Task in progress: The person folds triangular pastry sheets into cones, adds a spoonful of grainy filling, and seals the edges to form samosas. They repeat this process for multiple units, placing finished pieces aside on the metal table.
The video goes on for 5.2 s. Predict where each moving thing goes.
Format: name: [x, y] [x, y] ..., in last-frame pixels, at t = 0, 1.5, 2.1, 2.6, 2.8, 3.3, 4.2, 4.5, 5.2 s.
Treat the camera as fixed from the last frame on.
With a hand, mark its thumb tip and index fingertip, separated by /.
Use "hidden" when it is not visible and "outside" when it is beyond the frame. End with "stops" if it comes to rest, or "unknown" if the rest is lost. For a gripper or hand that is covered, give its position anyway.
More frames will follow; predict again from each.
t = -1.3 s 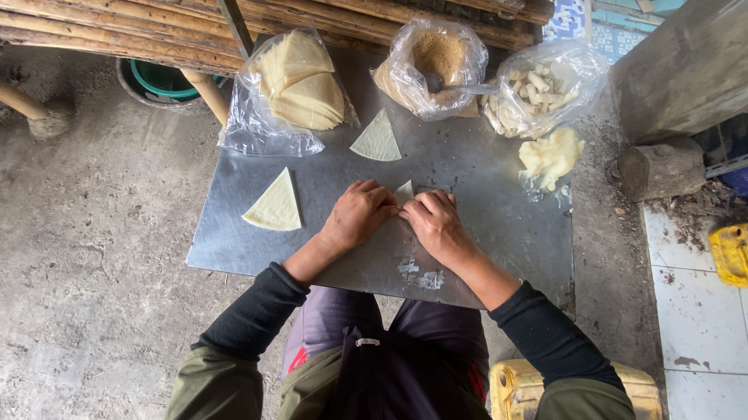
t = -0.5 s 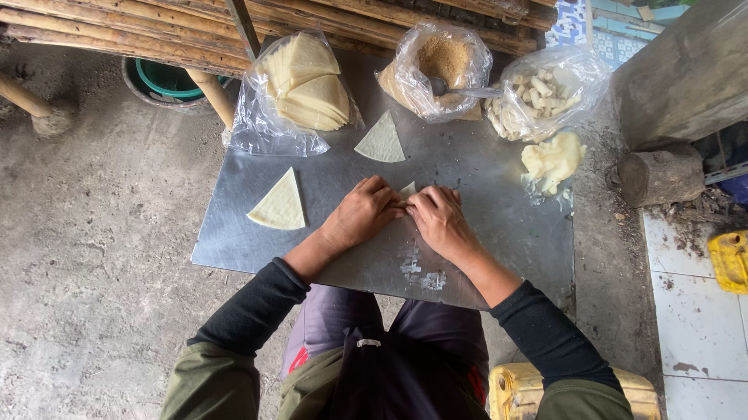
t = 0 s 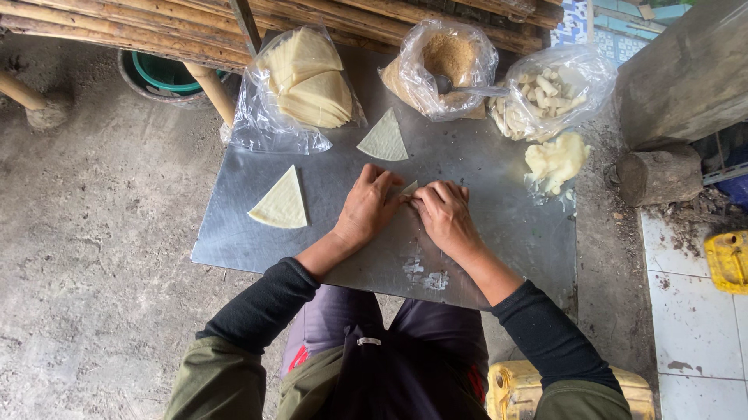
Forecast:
triangular pastry sheet: [385, 140] [385, 140] [390, 139] [412, 150] [439, 156] [392, 217] [398, 220] stops
metal spoon: [463, 89] [463, 89] [463, 89] [455, 88] [457, 89] [468, 82] [423, 221] [413, 240] [492, 95]
left hand: [400, 198]/[397, 184] [366, 128]/[355, 123] [383, 136]/[369, 129] [413, 118]/[401, 113] [424, 142]/[419, 137] [370, 219]/[362, 212] [372, 227]/[368, 220] [373, 227]/[370, 221] [381, 229]/[379, 220]
right hand: [413, 202]/[415, 197] [410, 183]/[410, 172] [544, 91]/[560, 65] [462, 72]/[463, 66] [474, 73]/[471, 74] [505, 79]/[498, 82] [454, 236]/[448, 227] [423, 270]/[423, 260] [529, 122]/[524, 113]

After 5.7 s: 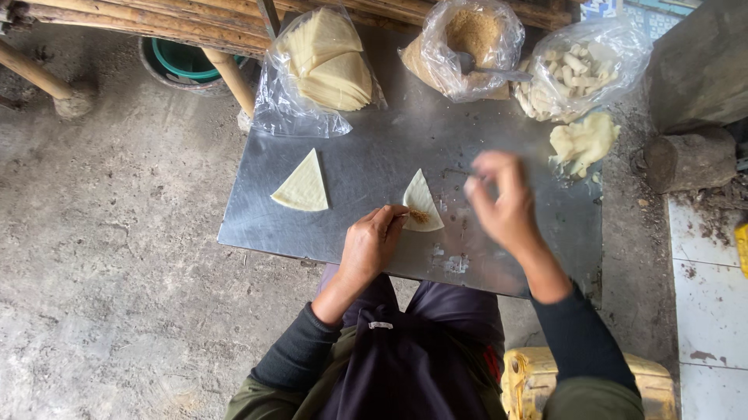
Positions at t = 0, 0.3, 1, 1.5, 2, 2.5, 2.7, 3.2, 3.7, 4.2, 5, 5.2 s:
triangular pastry sheet: [421, 205] [417, 205] [416, 197] [416, 194] [415, 192] [415, 190] [415, 189] [415, 191] [415, 189] [416, 189] [417, 185] [418, 183]
left hand: [402, 219]/[403, 210] [406, 220]/[405, 212] [406, 220]/[406, 208] [405, 220]/[410, 208] [407, 217]/[410, 205] [407, 203]/[400, 192] [408, 205]/[407, 199] [407, 202]/[400, 196] [410, 196]/[400, 193] [409, 202]/[401, 194] [408, 185]/[404, 181] [408, 181]/[407, 176]
right hand: [469, 181]/[480, 166] [443, 227]/[438, 221] [424, 221]/[422, 215] [420, 238]/[423, 225] [419, 218]/[419, 209] [419, 207]/[417, 201] [415, 213]/[420, 209] [414, 211]/[420, 205] [420, 203]/[422, 196] [419, 201]/[423, 194] [423, 197]/[427, 190] [426, 190]/[429, 185]

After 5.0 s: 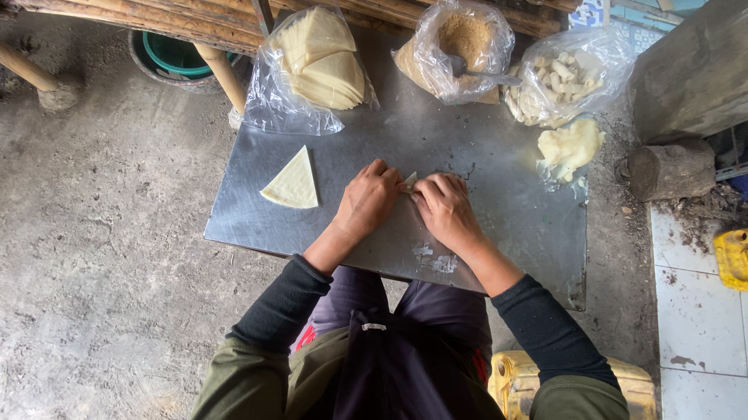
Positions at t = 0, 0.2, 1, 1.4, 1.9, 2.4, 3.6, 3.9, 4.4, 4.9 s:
triangular pastry sheet: [408, 186] [409, 184] [414, 164] [425, 150] hidden hidden hidden hidden [488, 152] [459, 182]
left hand: [399, 186]/[395, 182] [399, 182]/[398, 177] [405, 160]/[407, 145] [362, 155]/[362, 147] [288, 182]/[275, 175] [284, 181]/[271, 173] [284, 186]/[271, 175] [283, 183]/[267, 170] [472, 169]/[472, 152] [463, 184]/[462, 187]
right hand: [414, 198]/[418, 191] [417, 191]/[420, 186] [412, 172]/[418, 143] [429, 151]/[433, 151] [573, 74]/[586, 41] [594, 89]/[605, 74] [583, 79]/[585, 66] [580, 76]/[581, 72] [502, 158]/[502, 154] [525, 187]/[519, 176]

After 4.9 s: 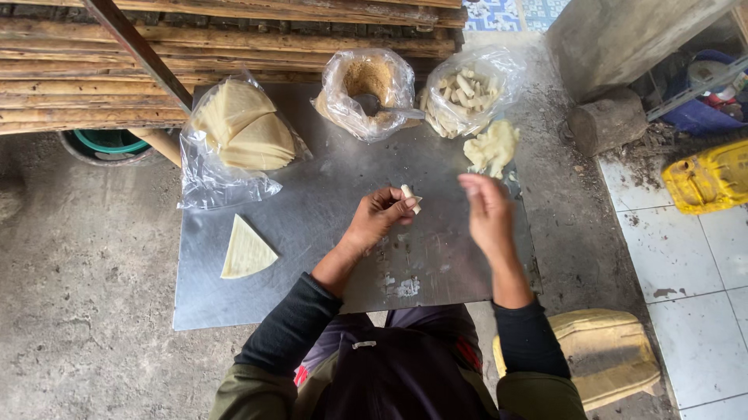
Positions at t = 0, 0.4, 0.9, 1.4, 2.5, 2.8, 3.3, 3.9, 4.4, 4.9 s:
thin stack of triangular pastry sheets: [245, 251] [245, 251] [245, 251] [245, 251] [245, 251] [245, 251] [245, 251] [245, 251] [258, 242] [277, 234]
left hand: [413, 200]/[414, 202] [417, 203]/[420, 204] [413, 203]/[418, 202] [406, 200]/[413, 197] [418, 209]/[421, 203] [420, 210]/[422, 206] [423, 208]/[419, 204] [356, 231]/[344, 219] [258, 257]/[242, 260] [279, 229]/[254, 218]
right hand: [471, 186]/[463, 177] [497, 203]/[482, 180] [445, 215]/[426, 200] [458, 210]/[452, 189] [439, 215]/[462, 184] [428, 217]/[444, 196] [430, 213]/[443, 193] [497, 100]/[526, 61] [350, 225]/[348, 193] [294, 260]/[282, 214]

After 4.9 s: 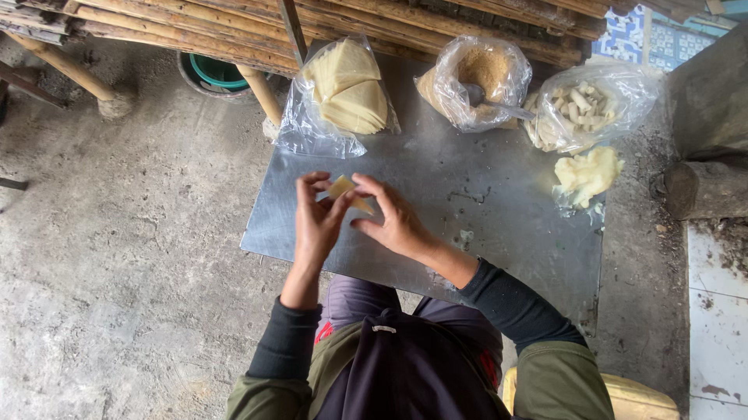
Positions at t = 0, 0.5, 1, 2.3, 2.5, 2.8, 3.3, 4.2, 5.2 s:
thin stack of triangular pastry sheets: [348, 194] [410, 162] [396, 171] [392, 176] [396, 182] [399, 182] [390, 179] [390, 184] [386, 193]
left hand: [346, 191]/[326, 174] [372, 183]/[375, 177] [374, 176]/[372, 163] [364, 181]/[393, 179] [377, 183]/[399, 181] [381, 190]/[392, 181] [388, 191]/[390, 187] [392, 196]/[394, 189] [367, 201]/[370, 196]
right hand: [352, 223]/[357, 177] [422, 159]/[437, 127] [412, 177]/[428, 144] [395, 190]/[397, 168] [403, 184]/[408, 158] [395, 195]/[405, 163] [400, 189]/[407, 161] [407, 187]/[411, 165] [435, 163]/[444, 141]

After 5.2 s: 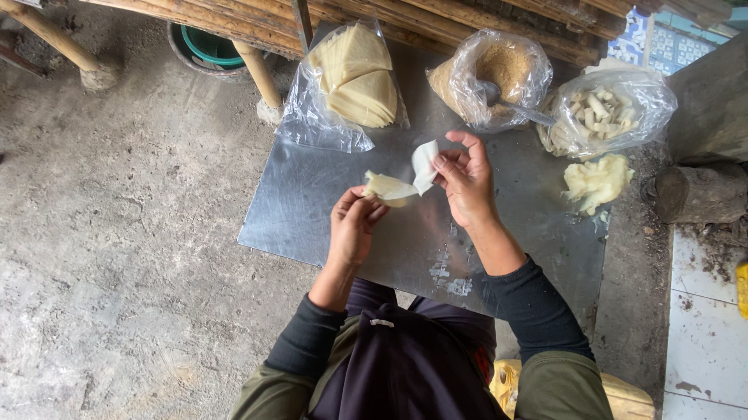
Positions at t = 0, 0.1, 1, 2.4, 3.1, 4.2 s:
thin stack of triangular pastry sheets: [389, 189] [378, 191] [367, 199] [371, 202] stops
triangular pastry sheet: [424, 166] [431, 163] [428, 127] [423, 141] stops
left hand: [367, 195]/[371, 190] [354, 199]/[358, 193] [344, 202]/[348, 196] [353, 205]/[354, 198] [358, 202]/[358, 200] [349, 203]/[350, 202]
right hand: [440, 160]/[451, 138] [444, 155]/[456, 132] [422, 138]/[412, 115] [428, 134]/[436, 110] [374, 219]/[370, 187] [409, 160]/[406, 140]

